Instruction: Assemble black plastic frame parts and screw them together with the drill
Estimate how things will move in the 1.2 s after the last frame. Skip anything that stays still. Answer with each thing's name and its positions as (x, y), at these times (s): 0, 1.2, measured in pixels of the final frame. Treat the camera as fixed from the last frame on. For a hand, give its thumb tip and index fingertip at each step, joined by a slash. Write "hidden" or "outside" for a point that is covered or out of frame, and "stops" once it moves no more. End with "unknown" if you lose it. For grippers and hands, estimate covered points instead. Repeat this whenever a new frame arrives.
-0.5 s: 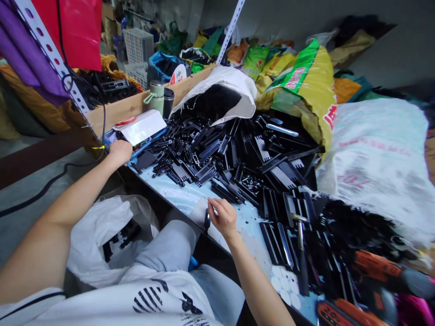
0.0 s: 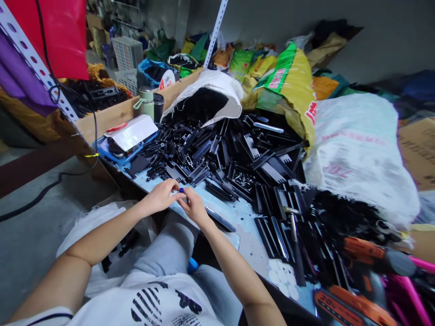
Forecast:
small blue-capped bottle: (180, 190) (166, 207)
left hand: (184, 196)/(181, 191) (165, 211)/(165, 213)
right hand: (176, 197)/(174, 193) (169, 211)/(174, 209)

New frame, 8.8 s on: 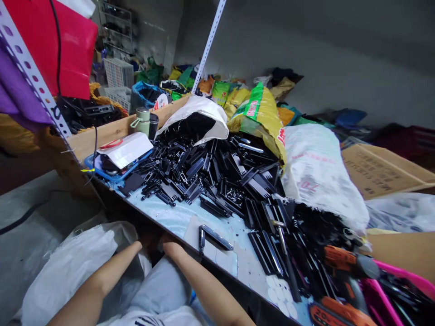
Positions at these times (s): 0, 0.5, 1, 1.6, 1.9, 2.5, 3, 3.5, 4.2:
small blue-capped bottle: hidden hidden hidden (186, 266) (193, 263) (213, 252) (205, 244) (107, 170) hidden

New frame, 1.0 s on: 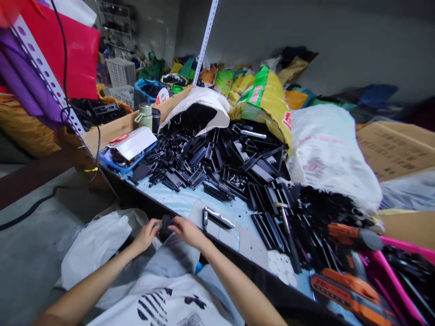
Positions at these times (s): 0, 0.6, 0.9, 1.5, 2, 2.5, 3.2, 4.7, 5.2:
black hinged plastic frame: (217, 217) (217, 217) (217, 217) (217, 217) (217, 217) (217, 217) (217, 217) (244, 213) (236, 216)
small blue-capped bottle: hidden (191, 234) (196, 231) (214, 224) (208, 220) (119, 160) hidden hidden hidden
left hand: (158, 225)/(162, 223) (188, 238)/(192, 235) (197, 234)/(198, 234) (213, 226)/(215, 224) (205, 226)/(207, 222) (130, 161)/(128, 159) (239, 208)/(225, 211) (232, 210)/(239, 204) (231, 219)/(233, 209)
right hand: (169, 227)/(170, 226) (195, 241)/(195, 239) (204, 239)/(198, 234) (219, 225)/(217, 227) (209, 214)/(212, 231) (214, 217)/(216, 227) (140, 250)/(137, 214) (349, 208)/(360, 208) (352, 185)/(349, 183)

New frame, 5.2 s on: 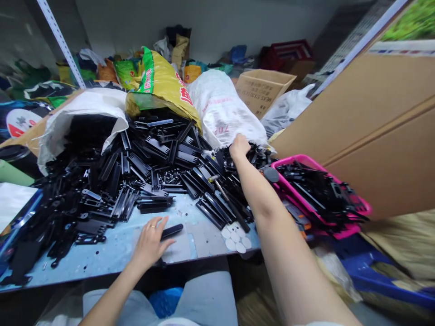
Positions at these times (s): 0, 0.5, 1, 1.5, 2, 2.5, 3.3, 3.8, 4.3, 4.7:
black hinged plastic frame: (169, 232) (168, 240) (158, 243) (157, 244) (156, 243) (155, 243) (153, 245) (156, 244) (161, 239) (161, 239)
long black plastic arm: (239, 145) (196, 239) (188, 248) (184, 248) (183, 248) (181, 247) (179, 243) (183, 244) (193, 242) (193, 242)
left hand: (169, 235)/(167, 221) (163, 243)/(167, 231) (171, 242)/(175, 231) (181, 262)/(173, 235) (180, 263)/(174, 232) (180, 260)/(172, 235) (177, 252)/(171, 235) (180, 255)/(174, 239) (168, 179)/(170, 180) (145, 205)/(143, 207)
right hand: (240, 139)/(238, 137) (181, 246)/(174, 229) (188, 259)/(190, 245) (186, 254)/(191, 246) (186, 256)/(192, 249) (184, 255)/(190, 247) (183, 248)/(186, 240) (187, 249)/(190, 241) (185, 220)/(185, 212) (176, 169)/(175, 170)

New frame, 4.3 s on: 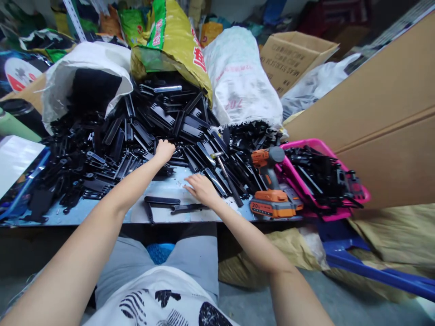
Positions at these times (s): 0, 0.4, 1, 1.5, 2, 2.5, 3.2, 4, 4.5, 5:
black hinged plastic frame: (160, 202) (160, 202) (160, 202) (160, 202) (161, 202) (164, 216) (177, 258) hidden hidden hidden
long black plastic arm: (188, 208) (188, 208) (188, 208) (188, 208) (185, 207) (184, 222) (186, 258) hidden hidden hidden
black slotted plastic plate: hidden hidden hidden hidden hidden hidden hidden (160, 152) (172, 195) (165, 201)
small metal pin: hidden (149, 168) (139, 191) (143, 197) hidden hidden hidden hidden hidden hidden
small metal pin: hidden hidden (177, 189) (177, 199) hidden hidden hidden hidden hidden hidden
left hand: (172, 149)/(173, 151) (147, 170)/(145, 172) (139, 192)/(139, 188) (142, 196)/(144, 192) (157, 214)/(162, 201) (167, 208)/(162, 214) (171, 258)/(175, 228) (170, 184)/(164, 167) (96, 160)/(84, 163) (107, 162)/(97, 162)
right hand: (184, 186)/(185, 181) (180, 140)/(179, 142) (178, 185)/(179, 186) (179, 198)/(179, 202) (181, 213)/(177, 201) (189, 229)/(195, 221) (151, 210)/(146, 205) (160, 159)/(159, 149) (175, 204)/(173, 192) (170, 208)/(167, 196)

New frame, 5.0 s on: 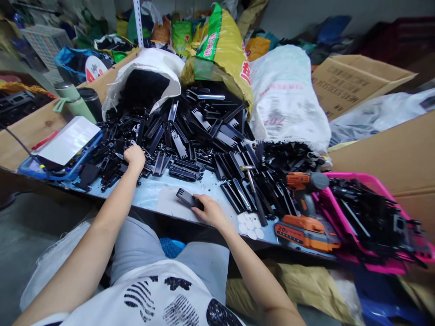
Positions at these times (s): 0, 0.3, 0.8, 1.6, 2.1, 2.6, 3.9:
black slotted plastic plate: (190, 199) (190, 201) (195, 191) (203, 203) (203, 203) (192, 197) (199, 193)
short black plastic strip: hidden (136, 152) (172, 187) outside (359, 185) hidden hidden
short black plastic strip: hidden hidden hidden hidden hidden (125, 158) (196, 189)
left hand: (145, 152)/(136, 150) (144, 150)/(135, 145) (177, 173)/(184, 179) (203, 200)/(196, 199) (168, 185)/(167, 184) (139, 148)/(138, 148) (191, 196)/(196, 185)
right hand: (195, 207)/(193, 196) (191, 208)/(192, 194) (193, 194)/(191, 186) outside (341, 175)/(344, 166) (194, 202)/(193, 191) (196, 199)/(199, 181)

